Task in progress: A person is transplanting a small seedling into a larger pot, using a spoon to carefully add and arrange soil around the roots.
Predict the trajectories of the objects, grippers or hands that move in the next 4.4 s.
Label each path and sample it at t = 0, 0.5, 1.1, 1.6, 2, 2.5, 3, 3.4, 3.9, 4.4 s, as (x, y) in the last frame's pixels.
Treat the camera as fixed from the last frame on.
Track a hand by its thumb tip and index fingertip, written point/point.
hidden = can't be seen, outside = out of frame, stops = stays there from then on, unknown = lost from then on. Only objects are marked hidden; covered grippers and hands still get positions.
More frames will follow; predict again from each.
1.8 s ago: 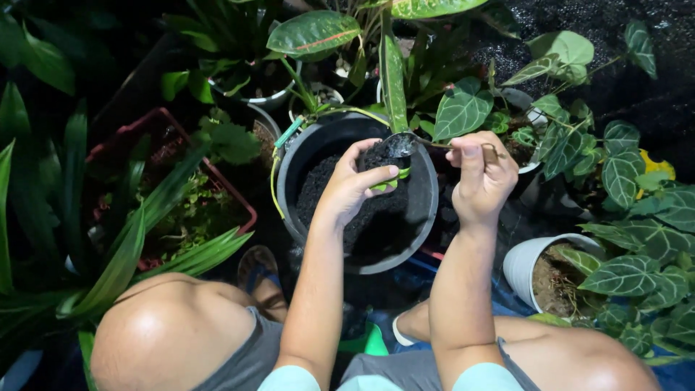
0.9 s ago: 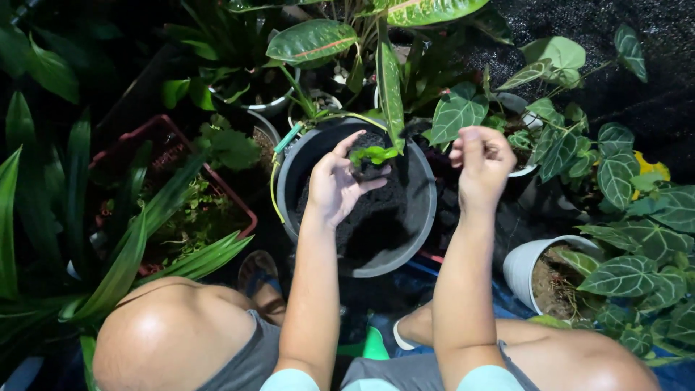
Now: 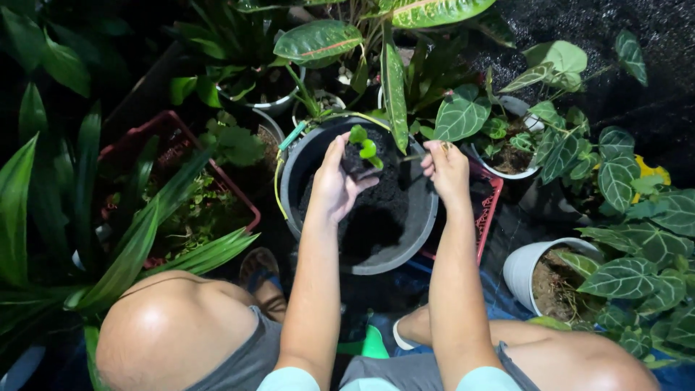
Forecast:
seedling in small black pot: (362, 155) (349, 164) (363, 164) (338, 158) (356, 162) (364, 163) (338, 154) (354, 161) (369, 161) (368, 160)
metal spoon: (410, 159) (386, 167) (393, 165) (360, 169) (371, 164) (383, 158) (396, 153) (430, 141) (407, 137) (409, 136)
left hand: (340, 135)/(354, 133) (337, 132)/(355, 138) (365, 155)/(365, 135) (344, 155)/(336, 131) (365, 162)/(354, 135) (373, 166)/(362, 138) (343, 154)/(336, 132) (362, 159)/(353, 139) (376, 158)/(370, 147) (375, 157)/(368, 146)
right hand: (434, 144)/(425, 147) (387, 168)/(386, 164) (399, 156)/(394, 151) (366, 164)/(358, 157) (356, 186)/(351, 186) (355, 179)/(352, 179) (419, 138)/(408, 143) (466, 128)/(451, 131) (435, 138)/(425, 135) (438, 143)/(428, 139)

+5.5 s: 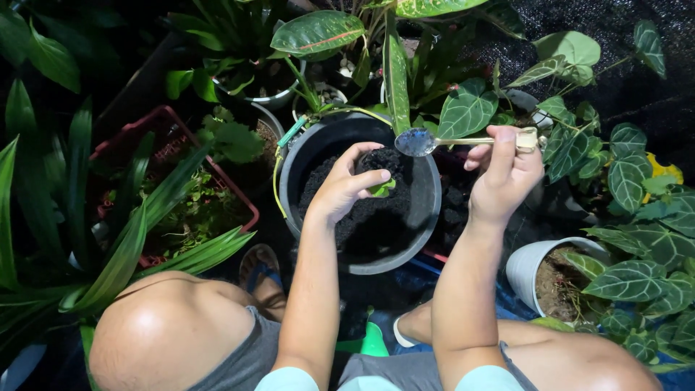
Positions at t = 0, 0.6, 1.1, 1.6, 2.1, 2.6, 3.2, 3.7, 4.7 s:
metal spoon: (458, 141) (438, 147) (430, 147) (457, 142) (441, 146) (429, 144) (442, 146) (435, 143) (459, 138)
left hand: (391, 175)/(383, 147) (399, 180)/(392, 154) (398, 182)/(392, 156) (396, 176)/(387, 151) (393, 171)/(384, 147) (396, 171)/(386, 148) (394, 169)/(384, 146) (369, 140)/(384, 144) (358, 135)/(385, 144)
right hand: (507, 129)/(490, 131) (471, 128)/(458, 134) (462, 129)/(447, 135) (504, 127)/(487, 130) (475, 127)/(461, 135) (461, 127)/(446, 135) (474, 126)/(460, 138) (470, 129)/(456, 135) (502, 128)/(484, 130)

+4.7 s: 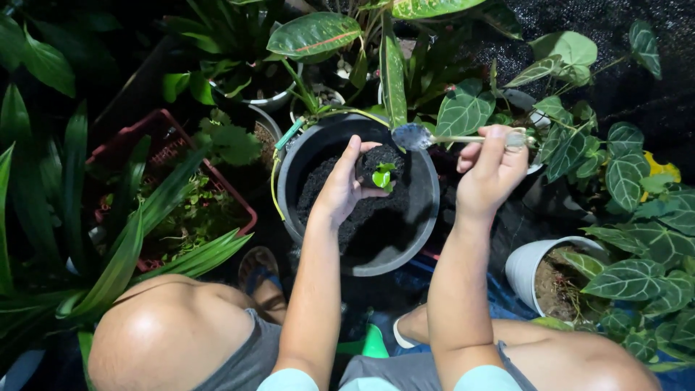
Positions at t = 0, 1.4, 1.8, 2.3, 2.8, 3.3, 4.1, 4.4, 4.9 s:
seedling in small black pot: (380, 169) (373, 153) (364, 152) (365, 150) (362, 136) (365, 138) (366, 142) (371, 146) (377, 151)
metal spoon: (456, 139) (469, 144) (462, 149) (432, 151) (460, 148) (428, 157) (444, 152) (448, 136) (440, 128)
left hand: (355, 137)/(382, 145) (390, 178)/(367, 131) (368, 142)/(359, 133) (375, 141)/(366, 135) (330, 136)/(350, 119) (342, 145)/(342, 128) (342, 146)/(338, 123) (344, 147)/(344, 122) (354, 144)/(357, 123)
right hand: (499, 128)/(481, 131) (518, 134)/(496, 139) (508, 131)/(487, 139) (465, 132)/(448, 143) (503, 132)/(488, 137) (464, 136)/(453, 144) (474, 131)/(466, 140) (483, 129)/(470, 134) (486, 128)/(467, 129)

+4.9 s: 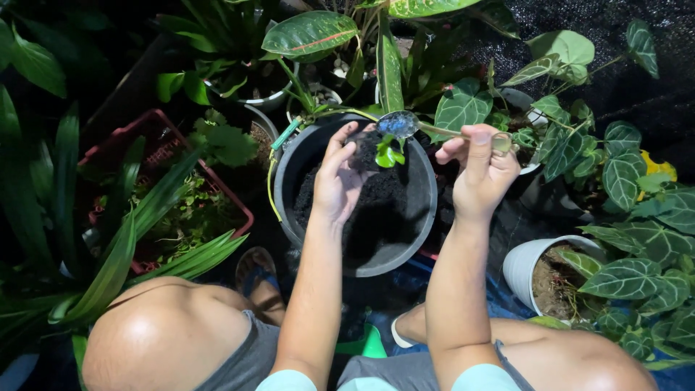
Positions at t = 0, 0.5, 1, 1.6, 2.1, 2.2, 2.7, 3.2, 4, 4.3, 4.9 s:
metal spoon: (438, 130) (427, 138) (422, 142) (426, 140) (431, 135) (430, 134) (433, 137) (438, 137) (437, 136) (434, 138) (469, 129)
left hand: (351, 146)/(354, 125) (354, 148)/(363, 131) (358, 145)/(369, 133) (364, 146)/(373, 136) (352, 147)/(360, 133) (351, 145)/(359, 132) (344, 144)/(348, 127) (340, 158)/(341, 127) (349, 136)/(371, 132) (354, 137)/(378, 160) (346, 128)/(361, 141)
right hand: (484, 131)/(465, 131) (472, 135)/(453, 137) (465, 139)/(446, 144) (468, 137)/(452, 142) (472, 133)/(457, 138) (470, 135)/(453, 139) (471, 134)/(454, 140) (477, 133)/(459, 137) (482, 135)/(462, 139) (479, 140)/(458, 143) (521, 132)/(497, 132)

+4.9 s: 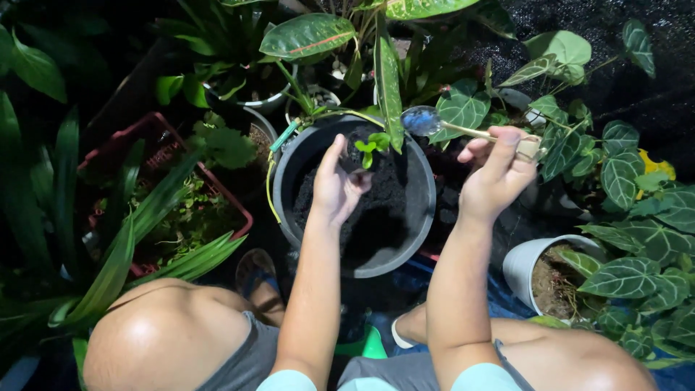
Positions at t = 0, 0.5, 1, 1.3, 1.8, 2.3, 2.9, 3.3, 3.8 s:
seedling in small black pot: (364, 150) (350, 139) (351, 136) (350, 139) (332, 139) (334, 156) (330, 154) (319, 154) (316, 152)
metal spoon: (465, 130) (404, 151) (403, 152) (402, 153) (402, 154) (402, 159) (431, 146) (413, 149) (374, 146)
left hand: (343, 131)/(358, 144) (340, 161)/(340, 124) (351, 167)/(331, 128) (363, 166)/(336, 119) (354, 166)/(319, 126) (353, 140)/(333, 132) (361, 144)/(335, 135) (333, 138)/(333, 133) (321, 139)/(325, 128)
right hand: (516, 133)/(493, 134) (429, 130)/(419, 138) (355, 184)/(347, 181) (347, 193)/(340, 187) (426, 140)/(412, 147) (424, 143)/(410, 150) (469, 134)/(449, 139) (437, 143)/(421, 150) (387, 168)/(380, 161)

